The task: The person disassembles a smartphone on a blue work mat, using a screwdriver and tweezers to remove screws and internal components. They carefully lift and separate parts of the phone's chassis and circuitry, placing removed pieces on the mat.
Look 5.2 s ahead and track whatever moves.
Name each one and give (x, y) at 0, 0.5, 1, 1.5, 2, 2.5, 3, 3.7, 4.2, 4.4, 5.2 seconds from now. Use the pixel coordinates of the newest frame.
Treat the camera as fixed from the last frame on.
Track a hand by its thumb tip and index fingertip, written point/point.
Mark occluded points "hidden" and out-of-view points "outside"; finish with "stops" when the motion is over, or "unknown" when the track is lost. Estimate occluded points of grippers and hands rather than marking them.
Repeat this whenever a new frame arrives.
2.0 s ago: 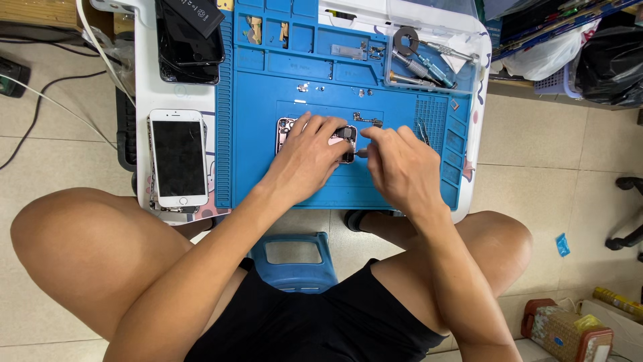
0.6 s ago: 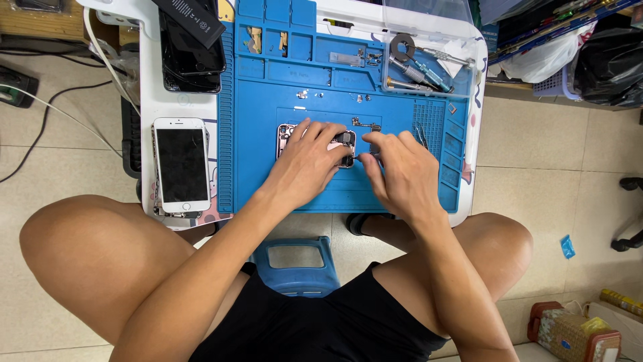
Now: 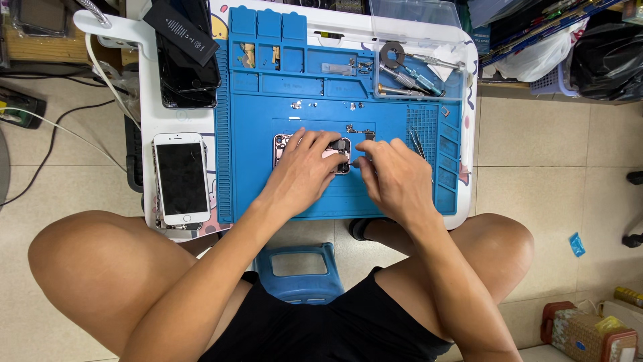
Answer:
silver precision screwdriver: (366, 162) (368, 163) (367, 163) (370, 163) (370, 162) (370, 162) (366, 164) (363, 165) (365, 163) (364, 163) (444, 119)
right hand: (363, 157)/(358, 148) (359, 159)/(361, 146) (358, 165)/(360, 149) (360, 163)/(363, 149) (360, 163)/(363, 148) (359, 164)/(362, 149) (357, 162)/(360, 150) (359, 164)/(366, 159) (360, 162)/(373, 162) (362, 163)/(372, 165) (438, 114)/(451, 114)

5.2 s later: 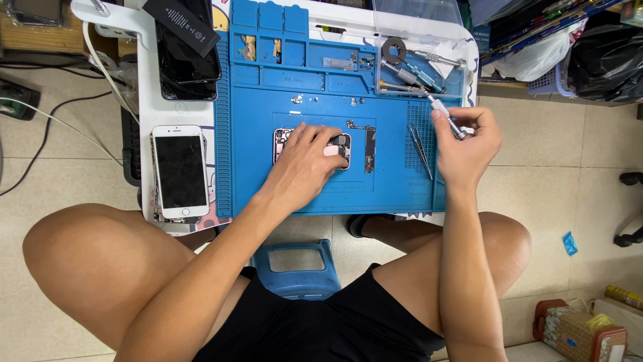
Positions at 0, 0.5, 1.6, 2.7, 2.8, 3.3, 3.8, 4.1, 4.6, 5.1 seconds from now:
silver precision screwdriver: (445, 116) (440, 110) (429, 117) stops
curved metal tweezers: (420, 151) (420, 151) (417, 149) (383, 155) (384, 152) (367, 157) (368, 164) (371, 164) (373, 156) (371, 157)
left hand: (331, 170)/(339, 167) (331, 170)/(341, 162) (329, 171)/(346, 145) (329, 171)/(337, 158) (329, 171)/(338, 157) (329, 172)/(337, 156) (328, 172)/(338, 156) (329, 171)/(339, 152) (329, 172)/(339, 157) (329, 172)/(338, 160)
right hand: (438, 110)/(452, 111) (437, 113)/(447, 110) (411, 159)/(418, 157) (372, 152)/(368, 143) (376, 149)/(371, 145) (367, 159)/(363, 157) (365, 163)/(359, 165) (363, 162)/(359, 164) (369, 156)/(366, 156) (365, 153)/(364, 156)

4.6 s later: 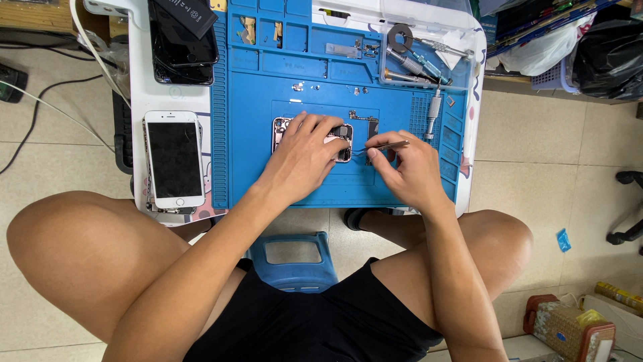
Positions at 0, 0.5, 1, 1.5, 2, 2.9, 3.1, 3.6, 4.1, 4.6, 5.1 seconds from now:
curved metal tweezers: (385, 146) (384, 147) (380, 150) (382, 147) (391, 146) (327, 196) (327, 197) (388, 171) (389, 166) (378, 182) (355, 200)
small black phone component: hidden hidden hidden hidden hidden (315, 184) (314, 184) (341, 166) hidden hidden hidden
left hand: (330, 163)/(341, 148) (330, 163)/(339, 151) (330, 162)/(342, 150) (332, 163)/(340, 153) (331, 164)/(340, 149) (317, 158)/(333, 144) (314, 155)/(330, 139) (331, 170)/(334, 156) (345, 167)/(354, 163) (304, 197)/(311, 199) (300, 184)/(295, 191)
right hand: (372, 147)/(369, 147) (368, 144)/(367, 147) (363, 147)/(365, 152) (366, 144)/(363, 151) (380, 144)/(370, 146) (337, 208)/(328, 200) (337, 209)/(328, 203) (379, 172)/(370, 166) (381, 166)/(372, 161) (363, 182)/(358, 176) (343, 197)/(338, 191)

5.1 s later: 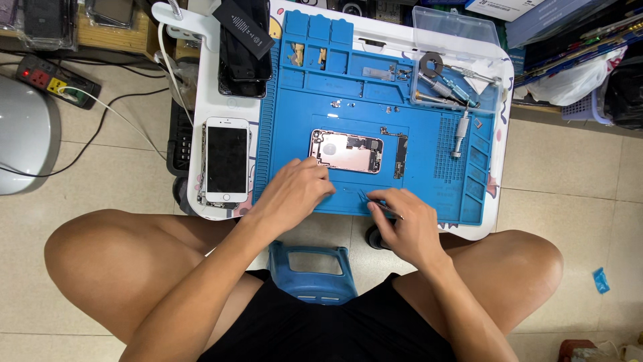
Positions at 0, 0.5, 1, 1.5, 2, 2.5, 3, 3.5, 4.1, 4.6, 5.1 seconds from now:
curved metal tweezers: (384, 207) (378, 206) (379, 208) (377, 203) (374, 201) (375, 202) (374, 202) (373, 204) (360, 201) (421, 185) (424, 177)
left hand: (332, 190)/(326, 197) (340, 186)/(328, 201) (335, 185)/(324, 195) (329, 179)/(320, 195) (334, 181)/(324, 195) (335, 180)/(323, 196) (319, 170)/(327, 172) (317, 168)/(325, 166) (315, 168)/(327, 161) (342, 171)/(346, 159) (363, 172)/(371, 154)
right hand: (372, 204)/(368, 198) (370, 202)/(369, 194) (366, 202)/(363, 195) (362, 199)/(363, 196) (362, 197)/(361, 195) (360, 196)/(359, 195) (360, 197)/(360, 195) (359, 199)/(357, 196) (348, 198)/(345, 195) (399, 176)/(398, 174) (409, 167)/(407, 164)

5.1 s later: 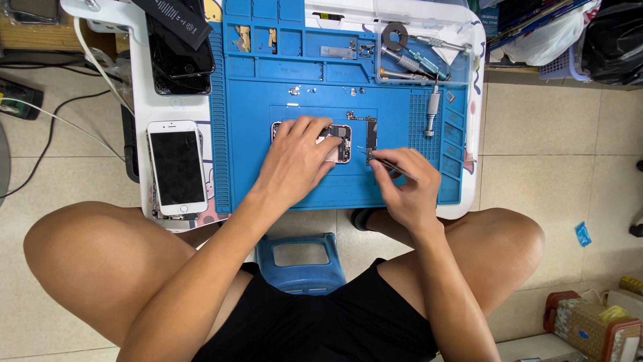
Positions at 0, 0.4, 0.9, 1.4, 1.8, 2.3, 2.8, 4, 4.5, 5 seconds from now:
curved metal tweezers: (391, 166) (392, 165) (396, 166) (385, 165) (379, 167) (393, 165) (396, 164) (396, 203) (393, 217) (396, 216)
open rose-gold phone chassis: (312, 142) (312, 143) (313, 143) (312, 143) (311, 143) (312, 144) (314, 144) (326, 160) (334, 171) (335, 167)
left hand: (329, 163)/(335, 144) (326, 163)/(336, 141) (327, 163)/(337, 143) (326, 164)/(336, 146) (327, 163)/(336, 147) (327, 162)/(342, 138) (327, 162)/(345, 132) (356, 183)/(357, 160) (361, 195)/(366, 173) (362, 188)/(375, 169)
right hand: (374, 157)/(371, 153) (374, 153)/(369, 152) (377, 156)/(373, 154) (369, 159)/(367, 154) (365, 161)/(363, 159) (375, 155)/(371, 158) (380, 154)/(375, 156) (374, 181)/(363, 181) (372, 202)/(361, 197) (375, 197)/(363, 193)

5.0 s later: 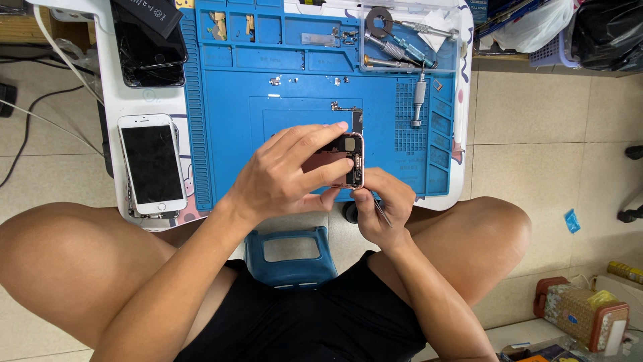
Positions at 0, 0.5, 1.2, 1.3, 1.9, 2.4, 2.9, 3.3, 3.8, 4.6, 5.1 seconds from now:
curved metal tweezers: (380, 209) (380, 207) (381, 209) (381, 209) (384, 207) (394, 211) (396, 212) (396, 210) (391, 205) (405, 157) (373, 170)
open rose-gold phone chassis: (316, 160) (318, 159) (318, 160) (318, 160) (323, 159) (329, 162) (332, 165) (331, 160) (326, 159) (293, 136) (293, 140)
left hand: (344, 181)/(357, 161) (344, 178)/(359, 169) (343, 177)/(354, 167) (345, 177)/(354, 166) (348, 178)/(354, 168) (349, 182)/(364, 171) (351, 182)/(370, 176) (349, 180)/(368, 173) (340, 173)/(354, 173) (300, 148)/(323, 151) (300, 155)/(322, 156)
right hand: (357, 190)/(346, 187) (361, 189)/(349, 182) (360, 189)/(349, 186) (360, 189)/(349, 186) (364, 187)/(353, 188) (372, 188)/(360, 188) (373, 188)/(361, 189) (374, 185)/(363, 188) (370, 178)/(356, 184) (410, 159)/(407, 151) (368, 165)/(364, 164)

